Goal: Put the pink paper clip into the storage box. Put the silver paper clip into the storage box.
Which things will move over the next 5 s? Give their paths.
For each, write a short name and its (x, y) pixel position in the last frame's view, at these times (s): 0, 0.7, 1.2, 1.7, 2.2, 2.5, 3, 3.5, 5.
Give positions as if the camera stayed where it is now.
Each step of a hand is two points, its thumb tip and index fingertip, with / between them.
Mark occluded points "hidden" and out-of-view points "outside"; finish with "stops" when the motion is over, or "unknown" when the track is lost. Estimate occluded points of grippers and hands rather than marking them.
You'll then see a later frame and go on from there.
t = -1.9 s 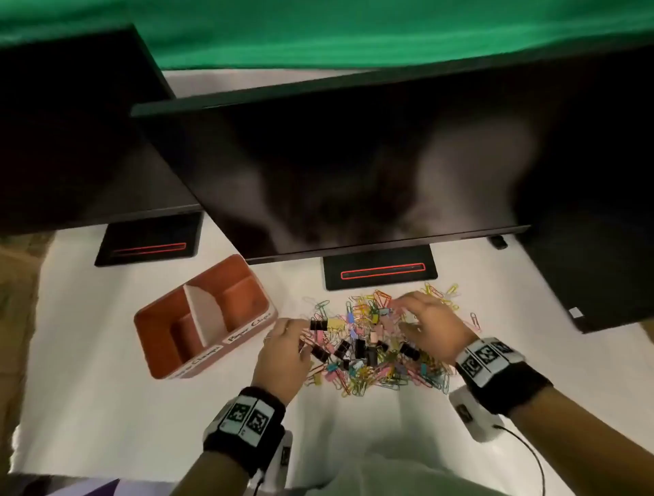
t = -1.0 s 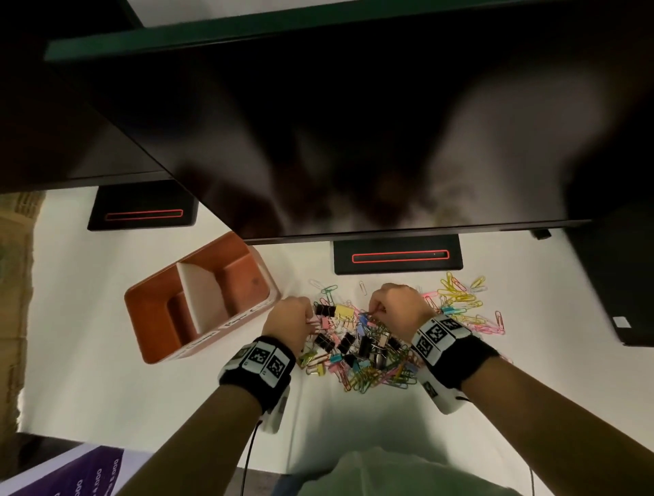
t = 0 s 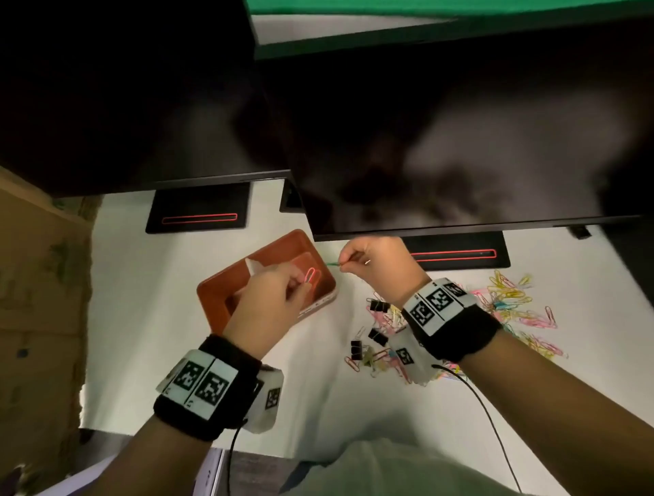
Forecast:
green paper clip: (333, 264) (310, 289) stops
silver paper clip: hidden hidden hidden (371, 288) (371, 288) (371, 288) (375, 293) (374, 299) (286, 263)
black binder clip: (379, 306) (376, 305) (361, 300) (348, 302) (345, 291) stops
left hand: (311, 283)/(311, 286) (374, 317)/(377, 291) (358, 303)/(362, 297) (371, 323)/(385, 299) (381, 314)/(381, 314) (377, 319)/(376, 319) (367, 295)/(372, 283) (365, 301)/(373, 294) (357, 356)/(358, 341)
right hand: (343, 266)/(339, 264) (399, 281)/(386, 271) (378, 303)/(366, 287) (393, 308)/(386, 302) (428, 282)/(423, 277) (428, 292)/(422, 290) (427, 305)/(415, 295) (424, 306)/(412, 305) (376, 342)/(371, 339)

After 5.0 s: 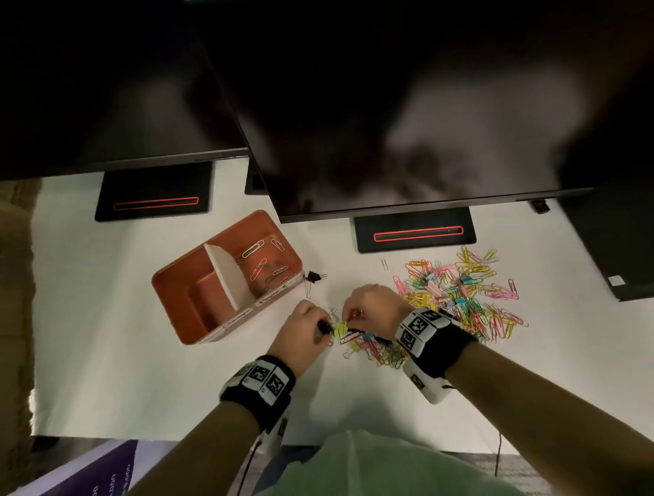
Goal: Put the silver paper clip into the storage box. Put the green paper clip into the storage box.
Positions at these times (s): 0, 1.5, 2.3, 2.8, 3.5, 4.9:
black binder clip: (324, 326) (302, 298) stops
lime green binder clip: (339, 328) (345, 271) stops
left hand: (330, 338)/(330, 323) (330, 319)/(331, 323) (340, 327)/(340, 327) (336, 327)/(340, 326) (345, 344)/(346, 344) (285, 299)/(289, 285)
right hand: (348, 323)/(344, 320) (357, 311)/(360, 308) (384, 265)/(383, 265) (390, 280)/(379, 278) (400, 289)/(396, 290) (315, 249)/(310, 246)

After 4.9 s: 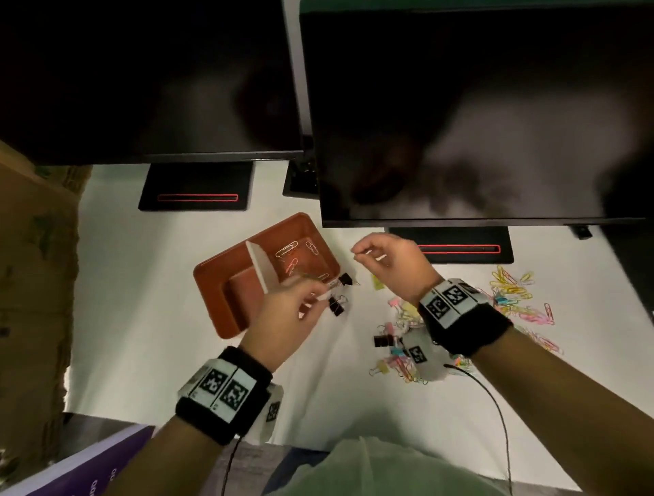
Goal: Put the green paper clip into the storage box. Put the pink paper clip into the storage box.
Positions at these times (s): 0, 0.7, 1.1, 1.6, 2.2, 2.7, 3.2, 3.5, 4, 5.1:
pink paper clip: hidden hidden hidden hidden (427, 308) (427, 308) (421, 316) (412, 317) (417, 318) (358, 267)
black binder clip: (383, 341) (386, 336) (363, 315) (358, 308) stops
blue binder clip: hidden (431, 318) (415, 312) (412, 311) (399, 311) stops
left hand: (325, 303)/(330, 289) (389, 339)/(390, 332) (363, 319)/(365, 310) (395, 330)/(413, 316) (394, 312)/(396, 315) (392, 325)/(393, 323) (389, 329)/(391, 326) (408, 362)/(411, 357) (403, 349)/(397, 343) (324, 287)/(323, 286)
right hand: (358, 256)/(352, 253) (417, 329)/(415, 320) (411, 287)/(411, 284) (424, 307)/(419, 296) (439, 299)/(429, 302) (433, 296)/(422, 292) (427, 307)/(424, 308) (421, 316)/(408, 308) (420, 319)/(421, 317) (365, 271)/(361, 266)

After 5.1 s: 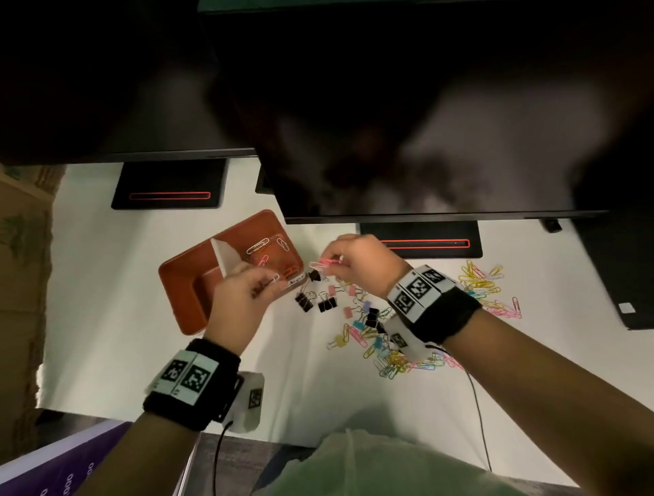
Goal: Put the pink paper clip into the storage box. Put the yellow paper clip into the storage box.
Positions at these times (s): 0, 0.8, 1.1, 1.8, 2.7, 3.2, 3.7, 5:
pink paper clip: (326, 263) (256, 261) (256, 261) (256, 261) (256, 261) (256, 261) hidden hidden
pink paper clip: (357, 335) (357, 335) (357, 335) (366, 342) (329, 329) (306, 314) hidden hidden
black binder clip: (372, 317) (369, 317) (370, 306) (365, 274) stops
black binder clip: hidden (400, 340) (400, 340) (400, 340) hidden hidden hidden (387, 300)
left hand: (283, 283)/(282, 282) (351, 341)/(340, 327) (351, 332)/(351, 321) (361, 339)/(363, 334) (322, 333)/(325, 331) (304, 321)/(308, 316) (272, 274)/(270, 249) (364, 332)/(365, 324)
right hand: (324, 267)/(322, 262) (375, 333)/(375, 311) (371, 318)/(366, 315) (385, 306)/(379, 296) (371, 328)/(361, 324) (354, 317)/(353, 323) (280, 257)/(275, 244) (394, 308)/(390, 299)

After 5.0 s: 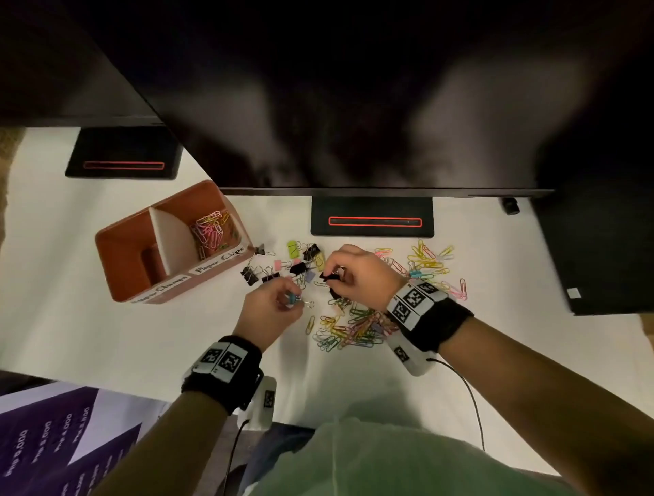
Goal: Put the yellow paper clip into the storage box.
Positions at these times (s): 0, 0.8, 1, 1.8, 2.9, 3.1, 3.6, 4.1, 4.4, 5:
pink paper clip: hidden hidden hidden hidden hidden hidden hidden (348, 299) (351, 286) (357, 295)
black binder clip: (331, 277) (297, 279) stops
left hand: (301, 306)/(300, 298) (333, 343)/(328, 315) (321, 328)/(324, 320) (316, 317)/(318, 315) (246, 273)/(249, 259) (302, 317)/(297, 306) (311, 321)/(308, 315) (310, 322)/(314, 324) (322, 325)/(330, 317) (325, 317)/(328, 314)
right hand: (328, 283)/(326, 275) (360, 307)/(345, 280) (354, 302)/(330, 285) (358, 298)/(345, 282) (288, 257)/(283, 248) (348, 313)/(348, 295) (347, 323)/(343, 299) (349, 302)/(344, 297) (353, 288)/(349, 279) (355, 299)/(353, 292)

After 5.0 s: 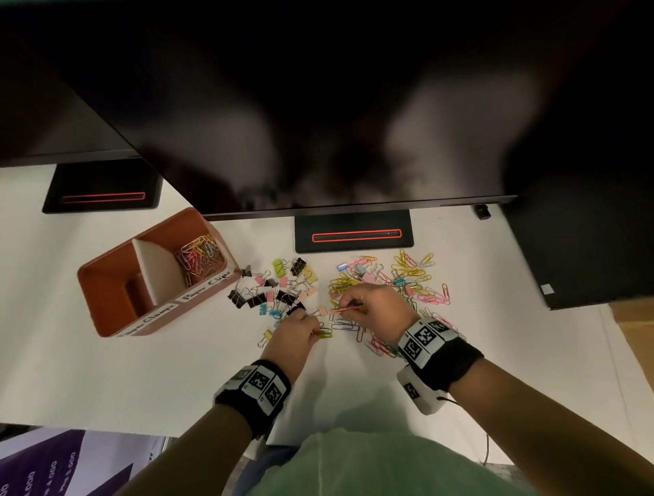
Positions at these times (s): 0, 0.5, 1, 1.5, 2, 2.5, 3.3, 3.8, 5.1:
yellow paper clip: (324, 333) (312, 325) hidden hidden hidden hidden hidden hidden hidden
pink paper clip: (344, 309) (329, 297) hidden hidden hidden hidden hidden hidden hidden
yellow paper clip: hidden hidden hidden hidden (344, 283) (344, 291) (331, 285) (328, 282) (316, 286)
left hand: (315, 333)/(318, 330) (298, 330)/(302, 328) (174, 266)/(176, 256) (267, 308)/(275, 294) (345, 290)/(344, 269) (346, 297)/(343, 287) (340, 299)/(332, 290) (323, 289)/(326, 284) (316, 275)/(318, 275)
right hand: (343, 313)/(340, 306) (323, 301)/(322, 294) (172, 246)/(168, 226) (333, 272)/(325, 263) (365, 264)/(356, 256) (371, 288)/(364, 271) (363, 286)/(363, 276) (371, 279)/(362, 276) (325, 289)/(326, 283)

